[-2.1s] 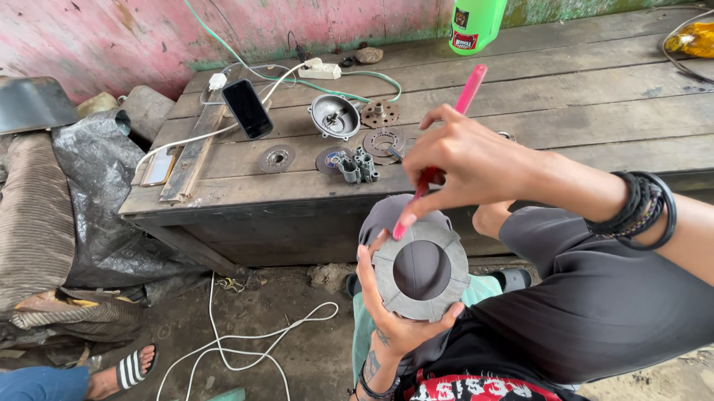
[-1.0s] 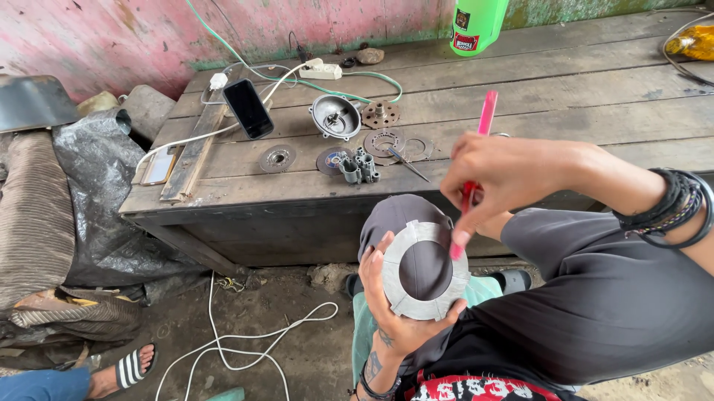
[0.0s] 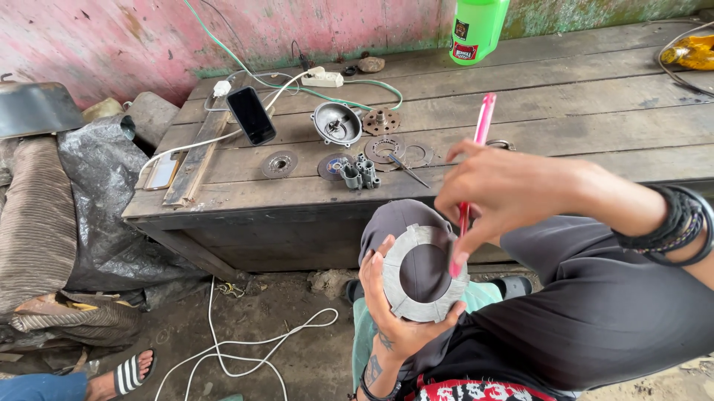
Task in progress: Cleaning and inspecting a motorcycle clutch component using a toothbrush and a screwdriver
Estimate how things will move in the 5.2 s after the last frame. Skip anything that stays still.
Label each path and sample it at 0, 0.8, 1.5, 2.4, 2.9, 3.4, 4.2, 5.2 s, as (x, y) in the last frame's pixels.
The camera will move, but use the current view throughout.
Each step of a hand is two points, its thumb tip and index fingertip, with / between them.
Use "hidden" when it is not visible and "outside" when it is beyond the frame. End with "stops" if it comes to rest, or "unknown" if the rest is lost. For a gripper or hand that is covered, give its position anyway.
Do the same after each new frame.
pink toothbrush: (472, 185) (471, 194) (481, 173) (472, 193) (478, 169) (484, 160) (483, 165) (483, 156)
right hand: (452, 268)/(471, 228) (456, 289)/(468, 242) (460, 269)/(478, 220) (457, 287)/(467, 241) (457, 260)/(470, 212) (460, 253)/(480, 204) (459, 252)/(475, 209) (458, 240)/(483, 199)

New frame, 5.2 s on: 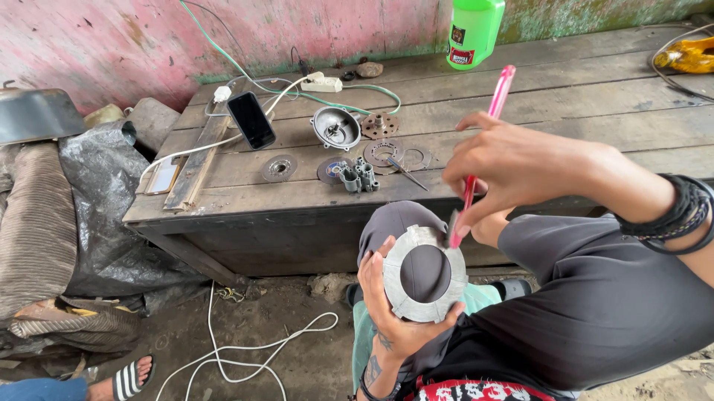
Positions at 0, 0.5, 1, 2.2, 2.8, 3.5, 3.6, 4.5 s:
grey ring-shaped clutch plate: (425, 274) (424, 276) (425, 274) (426, 274) (425, 275) (389, 281) (389, 281) (323, 304)
pink toothbrush: (479, 157) (481, 160) (469, 190) (475, 195) (495, 133) (468, 242) (478, 262) (455, 140)
left hand: (464, 304)/(379, 257) (463, 306)/(378, 258) (464, 304)/(379, 258) (464, 304)/(379, 257) (464, 305)/(379, 259) (436, 316)/(331, 270) (439, 314)/(332, 269) (359, 335)/(262, 295)
right hand: (455, 239)/(479, 199) (459, 248)/(477, 205) (457, 280)/(462, 237) (460, 279)/(472, 232) (461, 226)/(484, 179) (470, 261)/(478, 252) (469, 277)/(483, 275) (451, 141)/(436, 135)

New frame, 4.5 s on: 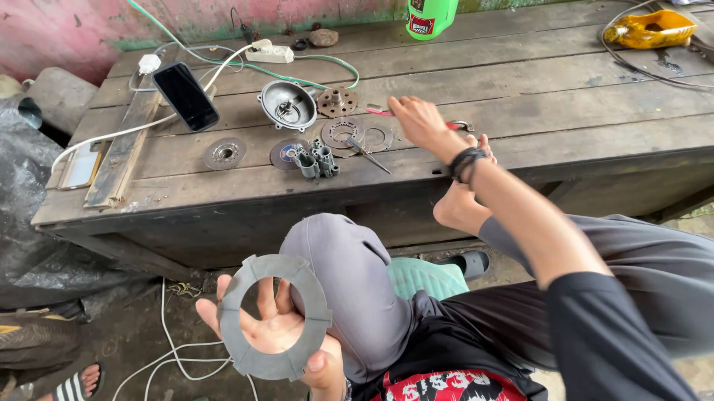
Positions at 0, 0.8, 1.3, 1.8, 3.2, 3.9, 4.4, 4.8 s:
grey ring-shaped clutch plate: (274, 316) (292, 300) (322, 298) (360, 306) (376, 303) stops
pink toothbrush: (417, 118) (411, 141) stops
blue-handled screwdriver: (368, 155) (370, 154) (406, 150) (531, 135) (469, 250) stops
left hand: (315, 354)/(202, 309) (337, 334)/(219, 295) (367, 341)/(268, 286) (399, 344)/(311, 282) (418, 359)/(319, 276) (420, 347)/(321, 275) (422, 341)/(325, 275) (422, 342)/(325, 273)
right hand: (413, 117)/(397, 111) (376, 156)/(380, 156) (452, 14)/(463, 30) (475, 143)/(495, 121) (388, 262)/(384, 257) (388, 257)/(390, 259) (384, 254)/(389, 258) (387, 260)/(391, 265)

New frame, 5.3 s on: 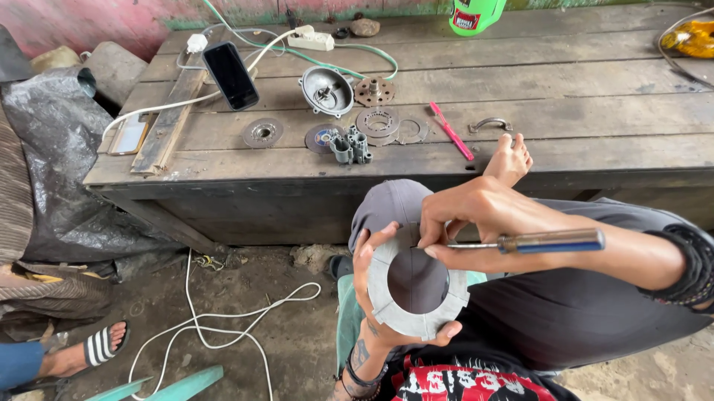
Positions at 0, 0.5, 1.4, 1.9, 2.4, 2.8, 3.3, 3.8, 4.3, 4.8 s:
blue-handled screwdriver: (508, 244) (509, 229) (513, 246) (510, 246) (508, 244) (511, 257) (514, 258) (513, 254) (512, 252) (507, 248)
right hand: (432, 249)/(436, 255) (431, 247)/(425, 244) (430, 243)/(436, 247) (429, 240)/(437, 242) (428, 236)/(435, 241) (428, 242)/(439, 246) (431, 247)/(440, 252) (431, 247)/(443, 252) (430, 245)/(444, 251) (428, 245)/(436, 247)

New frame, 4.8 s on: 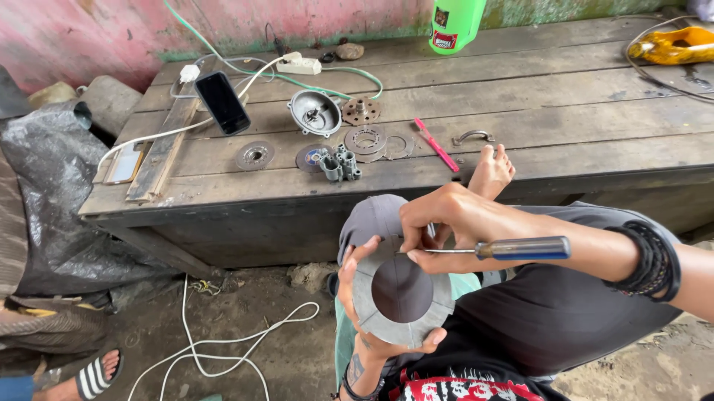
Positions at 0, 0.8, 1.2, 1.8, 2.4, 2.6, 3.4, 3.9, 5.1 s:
grey ring-shaped clutch plate: (402, 291) (406, 288) (382, 297) stops
blue-handled screwdriver: (483, 251) (490, 245) (495, 265) (490, 270) (488, 287) (488, 283) (490, 282) (491, 278) (495, 264)
left hand: (442, 329)/(352, 264) (450, 328)/(359, 270) (444, 313)/(365, 338) (441, 306)/(350, 319) (438, 305)/(354, 321) (438, 303)/(354, 323) (441, 305)/(355, 322) (442, 307)/(357, 321) (438, 310)/(349, 314)
right hand: (409, 252)/(417, 253) (414, 252)/(417, 254) (422, 257)/(417, 258) (407, 259)/(410, 264) (405, 265)/(407, 267) (406, 262)/(408, 266) (407, 262)/(410, 266) (408, 260)/(412, 263) (405, 255)/(416, 260)

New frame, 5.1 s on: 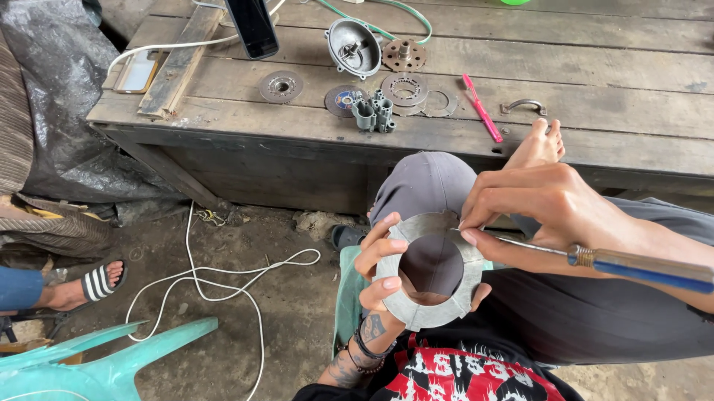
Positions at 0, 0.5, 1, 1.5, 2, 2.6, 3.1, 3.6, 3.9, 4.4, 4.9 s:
blue-handled screwdriver: (582, 256) (559, 276) (564, 219) (565, 226) (566, 221) (563, 232) (570, 229) (572, 226) (570, 234) (564, 223) (559, 231)
right hand: (467, 228)/(477, 234) (464, 245)/(458, 231) (459, 228)/(465, 228) (463, 236)/(468, 231) (462, 230)/(482, 232) (459, 237)/(469, 235) (462, 236)/(480, 240) (464, 234)/(481, 239) (460, 242)/(478, 245) (455, 230)/(485, 236) (456, 233)/(473, 236)

